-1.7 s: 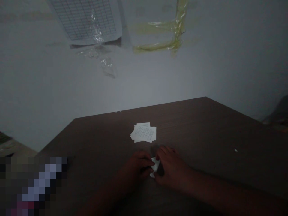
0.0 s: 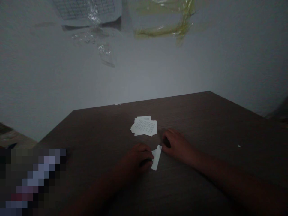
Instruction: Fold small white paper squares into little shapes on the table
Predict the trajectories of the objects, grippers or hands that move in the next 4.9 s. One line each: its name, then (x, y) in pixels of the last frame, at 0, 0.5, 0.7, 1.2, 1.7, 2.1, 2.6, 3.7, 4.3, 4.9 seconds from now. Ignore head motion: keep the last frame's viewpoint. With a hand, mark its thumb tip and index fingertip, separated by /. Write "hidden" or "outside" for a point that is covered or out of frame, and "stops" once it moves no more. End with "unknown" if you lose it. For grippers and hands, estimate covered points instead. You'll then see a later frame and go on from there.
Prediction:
left hand: (148, 163)/(154, 163) (149, 167)/(155, 159) (148, 166)/(156, 157) (147, 164)/(154, 154) (146, 163)/(160, 154) (146, 161)/(160, 152) (145, 163)/(161, 154) (146, 163)/(158, 156) (144, 158)/(150, 156) (143, 157)/(148, 158)
right hand: (163, 146)/(162, 143) (156, 160)/(152, 155) (157, 161)/(152, 155) (155, 163)/(152, 157) (154, 160)/(155, 158) (155, 159)/(157, 160) (155, 159)/(156, 160) (157, 160)/(157, 160) (156, 156)/(156, 156) (156, 157)/(153, 158)

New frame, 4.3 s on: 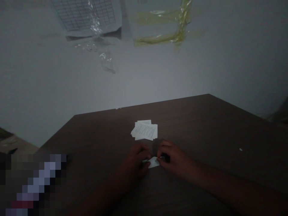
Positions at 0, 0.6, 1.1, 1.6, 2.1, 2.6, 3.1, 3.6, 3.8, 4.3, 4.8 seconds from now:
small folded white paper: (153, 162) (153, 162) (154, 162) (156, 161) (156, 160) (154, 157) stops
left hand: (145, 163)/(151, 161) (144, 162)/(149, 163) (142, 163)/(148, 165) (144, 165)/(147, 164) (146, 164)/(150, 165) (141, 160)/(149, 159) (143, 158)/(146, 159) stops
right hand: (157, 161)/(157, 161) (157, 161)/(154, 163) (161, 161)/(156, 165) (165, 161)/(161, 165) (157, 168)/(158, 165) (160, 159)/(158, 162) (157, 158)/(155, 160) stops

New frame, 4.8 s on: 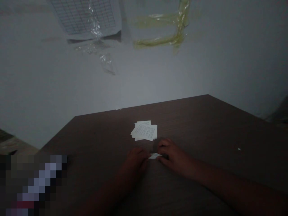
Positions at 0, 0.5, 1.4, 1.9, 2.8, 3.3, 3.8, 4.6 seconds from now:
left hand: (144, 160)/(151, 161) (144, 161)/(149, 160) (143, 157)/(146, 159) (142, 156)/(146, 159) (142, 156)/(145, 159) (142, 156)/(147, 155) (141, 156)/(146, 156) (141, 160)/(155, 153)
right hand: (157, 158)/(157, 161) (158, 157)/(158, 160) (161, 153)/(159, 154) (159, 153)/(159, 156) (159, 153)/(159, 157) (158, 152)/(160, 156) (157, 152)/(159, 157) (157, 153)/(155, 156)

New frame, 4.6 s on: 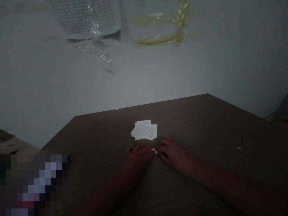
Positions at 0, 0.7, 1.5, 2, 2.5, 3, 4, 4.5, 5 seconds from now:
small folded white paper: (153, 151) (155, 151) (155, 154) (156, 154) (153, 158) stops
left hand: (141, 160)/(155, 153) (143, 160)/(156, 155) (142, 162)/(156, 156) (143, 162)/(156, 158) (143, 162)/(158, 162) (144, 164)/(157, 163) (144, 163)/(156, 162) (147, 162)/(153, 161) (148, 165)/(156, 158)

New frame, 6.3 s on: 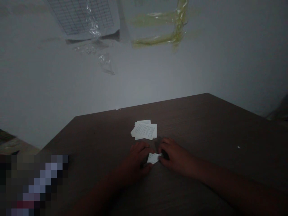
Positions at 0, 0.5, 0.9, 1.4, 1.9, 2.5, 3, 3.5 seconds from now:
left hand: (147, 166)/(155, 156) (148, 165)/(155, 157) (147, 165)/(160, 159) (149, 164)/(158, 161) (148, 162)/(157, 160) (148, 163)/(159, 162) (148, 165)/(160, 166) (148, 166)/(160, 167)
right hand: (160, 158)/(158, 157) (161, 157)/(157, 157) (160, 157)/(157, 160) (160, 159)/(156, 163) (161, 163)/(155, 165) (162, 161)/(159, 164) stops

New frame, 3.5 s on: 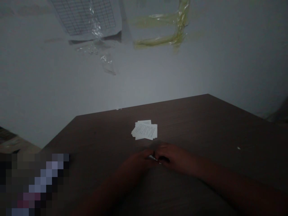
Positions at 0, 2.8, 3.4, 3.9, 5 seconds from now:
small folded white paper: (154, 158) (155, 159) (155, 159) (155, 158) (152, 167)
left hand: (148, 166)/(161, 167) (150, 168)/(160, 166) (148, 170)/(160, 169) (147, 171)/(161, 170) (144, 172)/(154, 164)
right hand: (160, 162)/(157, 165) (162, 163)/(158, 164) (158, 159)/(158, 160) (160, 162)/(159, 160) (157, 176)/(153, 166)

